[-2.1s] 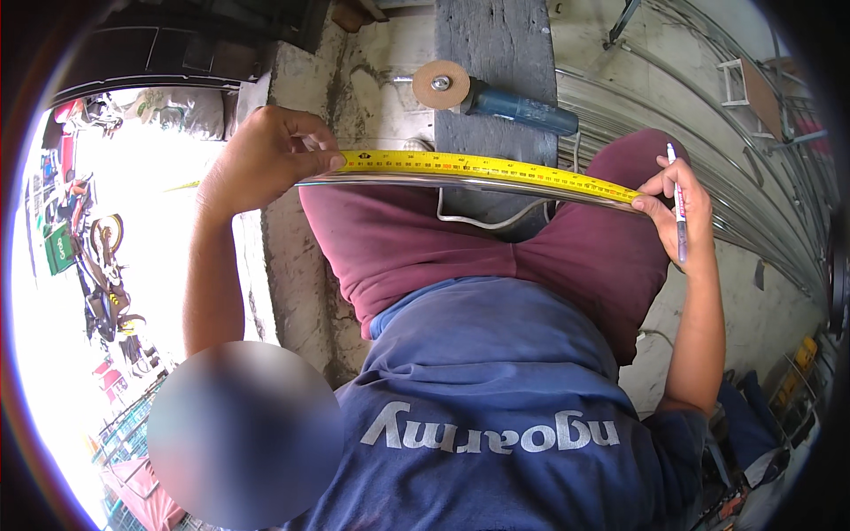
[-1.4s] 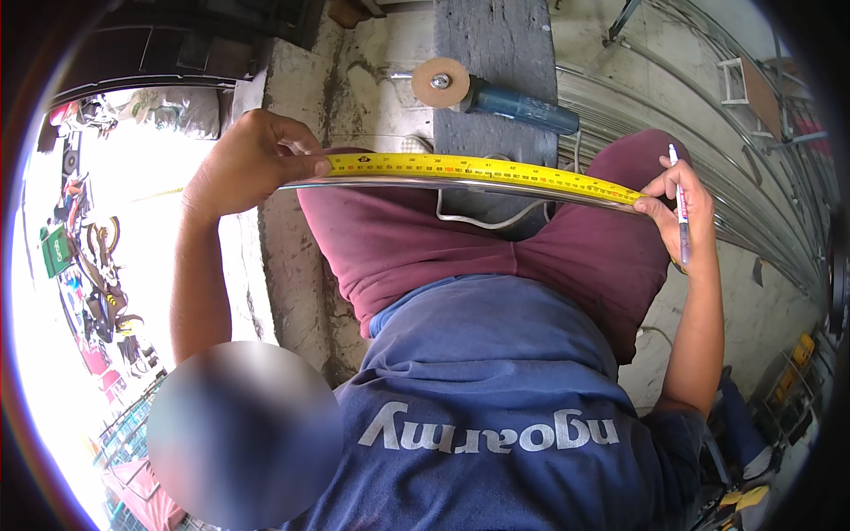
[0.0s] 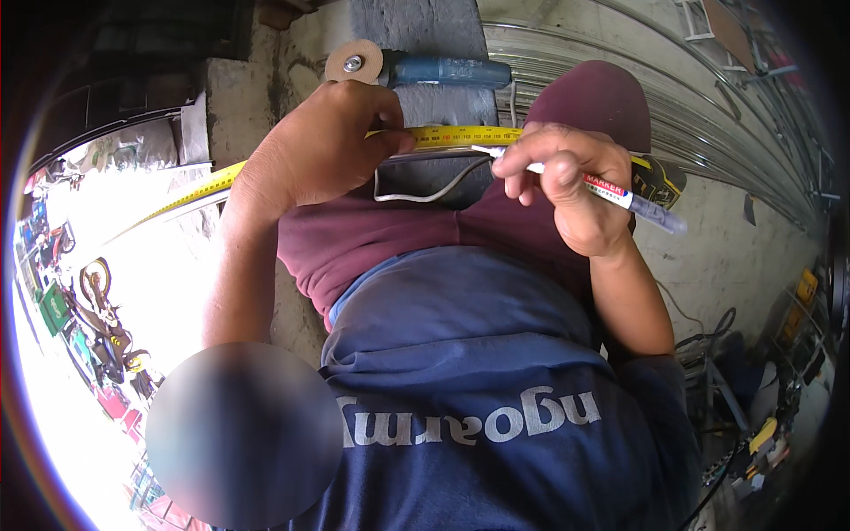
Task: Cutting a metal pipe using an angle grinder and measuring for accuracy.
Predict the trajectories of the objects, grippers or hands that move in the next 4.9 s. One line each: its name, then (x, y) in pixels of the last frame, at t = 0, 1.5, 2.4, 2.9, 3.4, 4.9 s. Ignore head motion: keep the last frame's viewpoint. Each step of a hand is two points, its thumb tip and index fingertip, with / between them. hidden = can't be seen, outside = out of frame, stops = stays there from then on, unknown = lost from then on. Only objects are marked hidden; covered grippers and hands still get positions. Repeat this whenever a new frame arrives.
yellow tape measure: (458, 135) (442, 142) (442, 142) (442, 142) (445, 144) (616, 10)
white marker pen: (584, 183) (502, 214) (502, 213) (504, 213) (512, 222) (626, 30)
long steel pipe: (445, 154) (423, 161) (423, 161) (423, 161) (424, 162) (336, 165)
translucent marker cap: (659, 216) (555, 265) (554, 265) (558, 265) (574, 274) hidden
left hand: (400, 136)/(388, 134) (398, 145)/(384, 142) (399, 142)/(387, 138) (398, 142)/(386, 138) (394, 148)/(383, 143) (279, 224)/(269, 229)
right hand: (544, 167)/(502, 154) (448, 176)/(479, 176) (446, 176)/(479, 175) (449, 179)/(480, 177) (460, 195)/(480, 191) (601, 40)/outside

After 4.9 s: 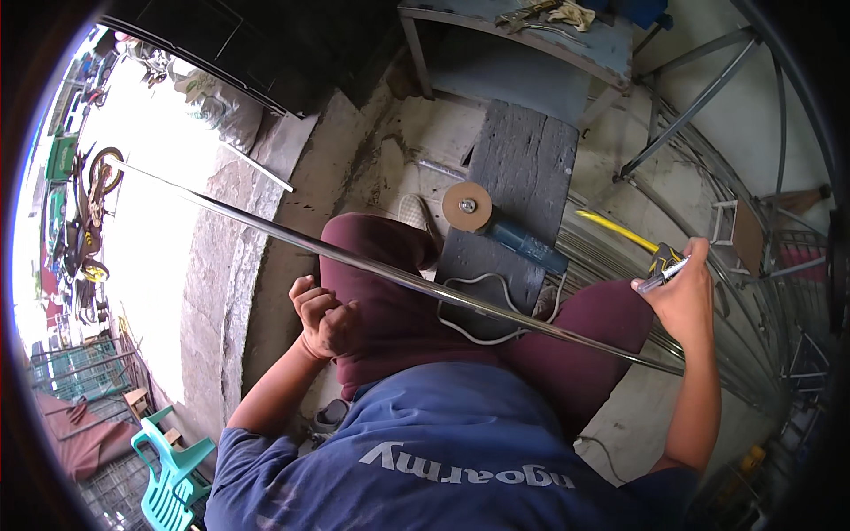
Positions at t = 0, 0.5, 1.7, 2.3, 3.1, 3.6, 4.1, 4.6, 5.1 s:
yellow tape measure: (663, 259) hidden (604, 48) stops
white marker pen: (661, 276) (616, 60) (645, 144) (591, 149) (536, 135) (534, 138) (516, 138) (516, 136) (523, 137)
long steel pipe: (425, 285) (418, 305) (346, 250) stops
short steel pipe: (259, 167) (259, 167) (261, 170) (341, 136) (348, 137) (352, 139) stops
translucent marker cap: hidden hidden (678, 153) (667, 158) (594, 138) (593, 138) (571, 133) (572, 128) (580, 135)
left hand: (352, 300)/(350, 304) (337, 280)/(330, 257) (334, 165)/(347, 161) (422, 134)/(445, 127) (436, 136)/(450, 138) (435, 140)/(451, 133) (431, 141)/(441, 130) (430, 145)/(433, 127) (427, 147)/(425, 129)
right hand: (641, 278)/(685, 247) (597, 65)/(637, 57) (617, 127)/(609, 131) (553, 148)/(554, 137) (493, 137)/(501, 124) (495, 137)/(504, 128) (481, 141)/(490, 131) (483, 141)/(492, 131) (491, 142)/(499, 131)

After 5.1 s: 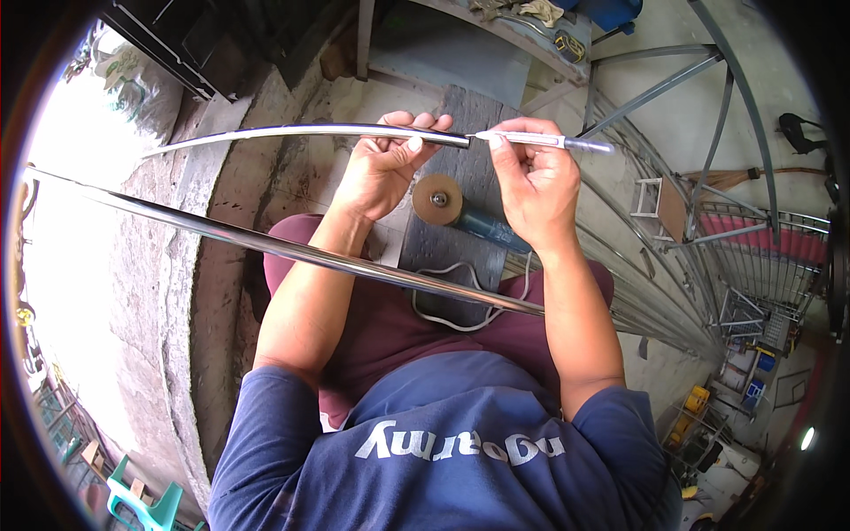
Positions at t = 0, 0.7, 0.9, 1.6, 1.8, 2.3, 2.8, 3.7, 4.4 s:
white marker pen: (531, 138) (581, 199) (576, 215) (553, 288) (668, 296) (684, 349) (667, 334) outside (479, 0)
translucent marker cap: (590, 145) (582, 181) (562, 193) (569, 236) (571, 253) (575, 305) (590, 308) hidden hidden
left hand: (415, 137)/(411, 117) (421, 142)/(412, 158) (396, 149)/(395, 161) (520, 298)/(510, 275) (545, 309)/(516, 305) (577, 316)/(562, 306) (586, 320)/(578, 313) (429, 2)/outside (722, 151)/(725, 140)
right hand: (496, 139)/(504, 129) (568, 208)/(576, 205) (571, 219)/(578, 212) (569, 284)/(571, 273) (655, 280)/(662, 277) (691, 348)/(691, 320) (672, 325)/(669, 309) (583, 292)/(587, 287) (739, 348)/(749, 325)

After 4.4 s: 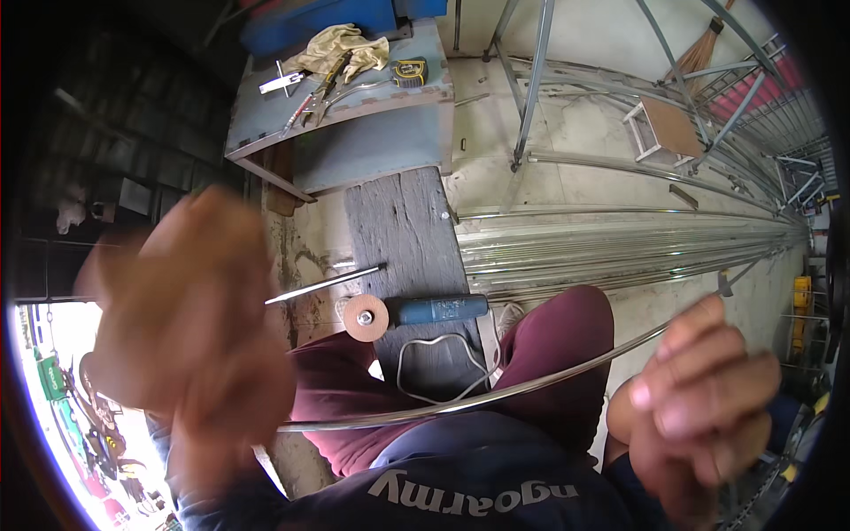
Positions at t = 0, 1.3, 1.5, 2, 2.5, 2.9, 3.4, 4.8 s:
left hand: (265, 293)/(275, 245) outside outside unknown
right hand: (645, 497)/(680, 454) outside unknown

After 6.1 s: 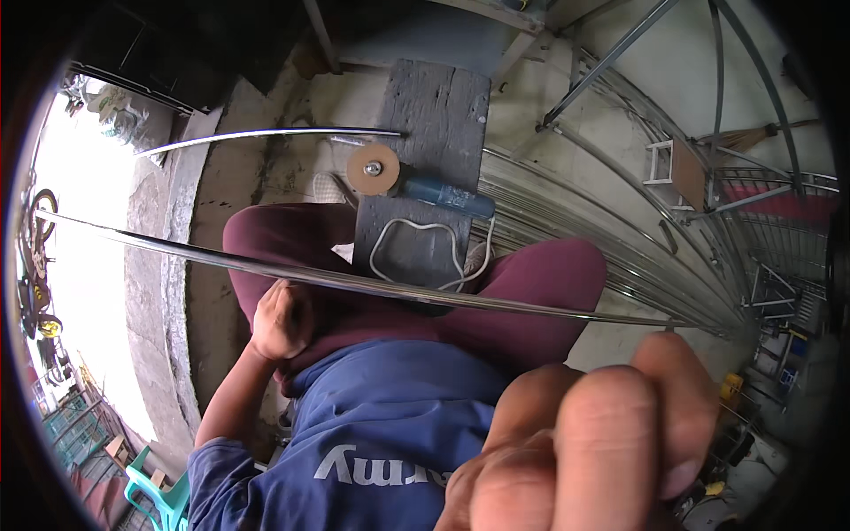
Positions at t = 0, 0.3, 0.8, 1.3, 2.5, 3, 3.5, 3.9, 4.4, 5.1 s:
long steel pipe: (392, 289) (392, 289) (392, 289) (392, 289) (392, 289) (392, 289) (392, 289) (392, 289) (392, 289) (329, 266)
left hand: (301, 303)/(302, 300) (305, 305)/(303, 300) (312, 296)/(314, 287) (309, 293)/(310, 285) unknown
right hand: outside/(728, 450) (691, 362)/(613, 252) (729, 273)/(666, 198) (676, 210)/(539, 226) outside/(678, 521) unknown

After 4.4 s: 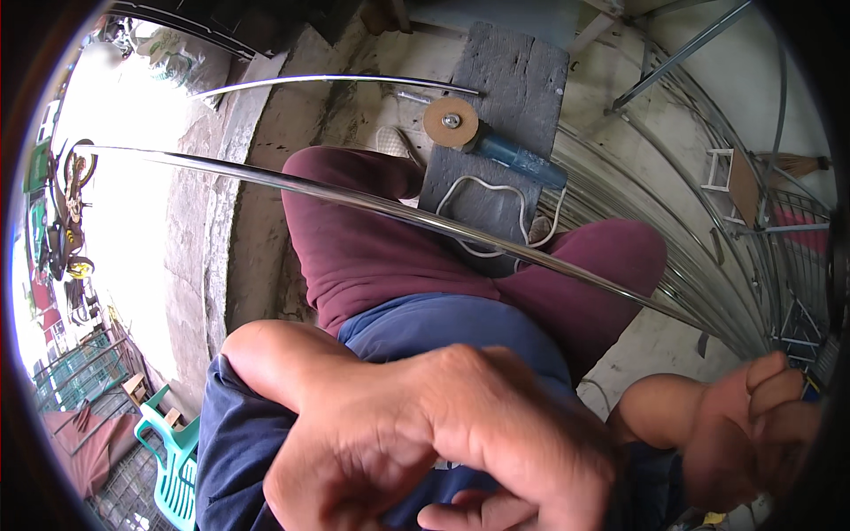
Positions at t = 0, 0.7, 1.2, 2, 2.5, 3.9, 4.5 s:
long steel pipe: (425, 219) (380, 217) (418, 225) (298, 184) (431, 77) (462, 112) (440, 153)
left hand: outside (319, 223)/(331, 182) (336, 279)/(347, 265) (355, 306)/(350, 313) (358, 296)/(355, 297) (338, 269)/(332, 260) (351, 267)/(344, 264)
right hand: (743, 485)/(780, 447) (527, 257)/(531, 227) (477, 298)/(472, 275) (441, 220)/(469, 221) (646, 218)/(650, 206) (615, 207)/(617, 198) (629, 266)/(631, 257)

